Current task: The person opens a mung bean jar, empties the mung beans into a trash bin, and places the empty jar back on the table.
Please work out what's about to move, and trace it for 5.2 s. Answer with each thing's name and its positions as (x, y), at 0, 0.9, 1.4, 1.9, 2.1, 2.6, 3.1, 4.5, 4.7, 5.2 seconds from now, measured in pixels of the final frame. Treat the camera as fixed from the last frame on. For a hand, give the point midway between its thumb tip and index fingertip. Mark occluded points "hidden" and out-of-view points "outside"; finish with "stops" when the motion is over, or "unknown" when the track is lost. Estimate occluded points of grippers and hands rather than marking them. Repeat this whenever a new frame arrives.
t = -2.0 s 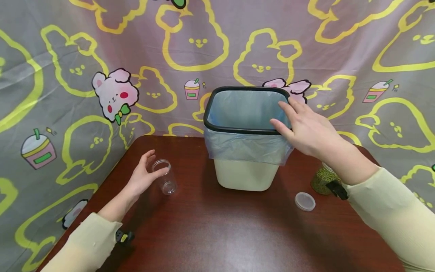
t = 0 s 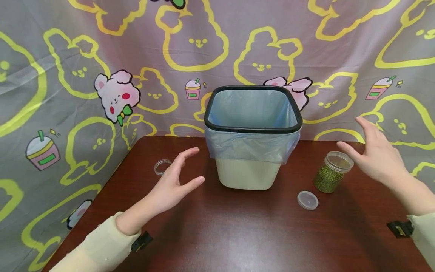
clear jar of mung beans: (332, 174) (332, 174) (330, 173) (331, 173) (331, 174) (331, 174) (335, 167) (315, 172) (311, 175) (303, 178)
clear round jar lid: (339, 160) (339, 160) (339, 160) (339, 160) (339, 161) (339, 161) (343, 153) (302, 158) (296, 162) (287, 167)
left hand: (200, 165) (219, 175) (229, 177) (238, 179) (241, 180) (248, 181) (258, 178) (288, 159) (292, 164) (292, 169)
right hand: (349, 129) (347, 157) (328, 166) (328, 170) (328, 173) (328, 174) (330, 167) (312, 180) (309, 185) (302, 187)

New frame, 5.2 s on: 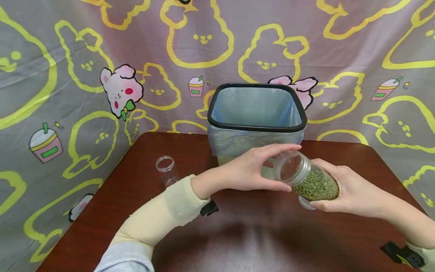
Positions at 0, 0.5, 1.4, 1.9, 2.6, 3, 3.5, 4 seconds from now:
clear jar of mung beans: (311, 181) (307, 181) (302, 179) (302, 179) (303, 182) (302, 180) (298, 178) (297, 174)
clear round jar lid: (291, 168) (287, 169) (281, 168) (281, 168) (279, 170) (281, 170) (278, 166) (276, 159)
left hand: (295, 169) (292, 171) (286, 169) (288, 171) (287, 172) (292, 172) (288, 164) (286, 162)
right hand: (305, 188) (301, 188) (295, 187) (294, 187) (295, 189) (293, 188) (291, 183) (291, 179)

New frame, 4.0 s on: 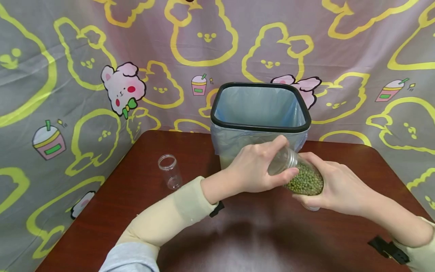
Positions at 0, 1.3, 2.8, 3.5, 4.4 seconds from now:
clear round jar lid: (281, 159) (279, 159) (273, 165) stops
left hand: (290, 162) (290, 160) (283, 167) (285, 163) (282, 162)

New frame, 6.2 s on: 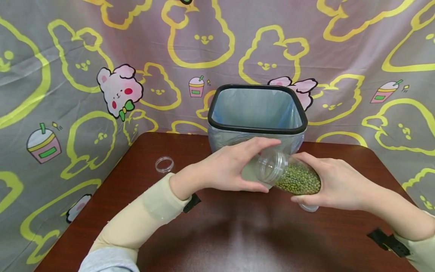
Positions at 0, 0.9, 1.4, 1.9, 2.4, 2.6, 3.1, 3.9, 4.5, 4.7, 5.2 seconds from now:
clear round jar lid: (270, 166) (267, 168) (268, 170) (267, 169) (269, 167) (268, 170) (259, 168) (216, 185) (197, 196) (195, 198) (190, 198)
left hand: (275, 167) (274, 170) (274, 172) (275, 172) (275, 169) (275, 172) (267, 168) (223, 186) (198, 200) (195, 201) (191, 202)

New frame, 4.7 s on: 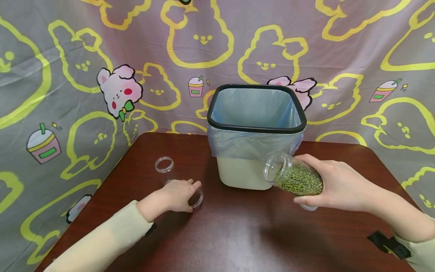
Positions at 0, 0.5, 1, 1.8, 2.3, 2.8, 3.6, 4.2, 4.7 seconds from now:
clear jar of mung beans: (295, 175) (294, 175) (294, 175) (296, 172) (295, 172) (296, 172) (302, 165) (318, 143) (329, 114)
left hand: (194, 201) (191, 202) (190, 201) (200, 169) (206, 111) (228, 108) unknown
right hand: (292, 182) (291, 182) (291, 182) (293, 179) (293, 178) (293, 178) (299, 172) (315, 149) (326, 119)

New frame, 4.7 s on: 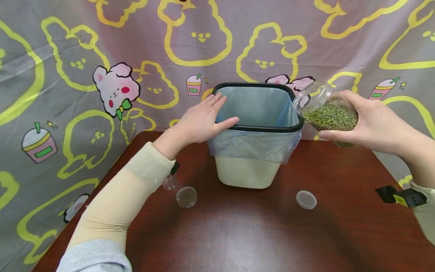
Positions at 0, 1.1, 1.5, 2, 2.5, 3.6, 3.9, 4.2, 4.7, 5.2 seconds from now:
clear jar of mung beans: (328, 113) (306, 74) (297, 69) (291, 64) (283, 64) (288, 73) (289, 73) (290, 73) (287, 72) (285, 70)
right hand: (324, 118) (303, 78) (295, 72) (289, 65) (279, 67) (288, 75) (289, 75) (289, 75) (288, 72) (286, 70)

